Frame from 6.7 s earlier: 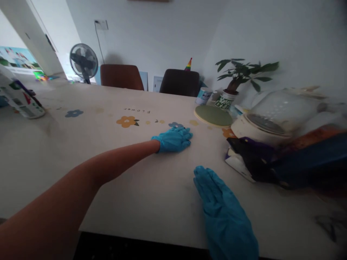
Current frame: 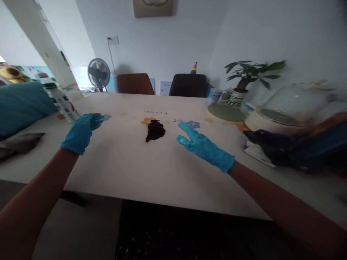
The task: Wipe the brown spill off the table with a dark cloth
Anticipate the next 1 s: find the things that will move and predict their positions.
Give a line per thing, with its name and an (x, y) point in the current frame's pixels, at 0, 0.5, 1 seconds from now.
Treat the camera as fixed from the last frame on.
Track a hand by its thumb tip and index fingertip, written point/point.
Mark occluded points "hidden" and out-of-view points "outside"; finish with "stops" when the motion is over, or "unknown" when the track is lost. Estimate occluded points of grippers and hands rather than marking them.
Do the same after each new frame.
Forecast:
dark cloth: (155, 130) (149, 129) (92, 141)
right hand: (174, 138)/(176, 124) (144, 134)/(145, 124) (85, 143)/(85, 134)

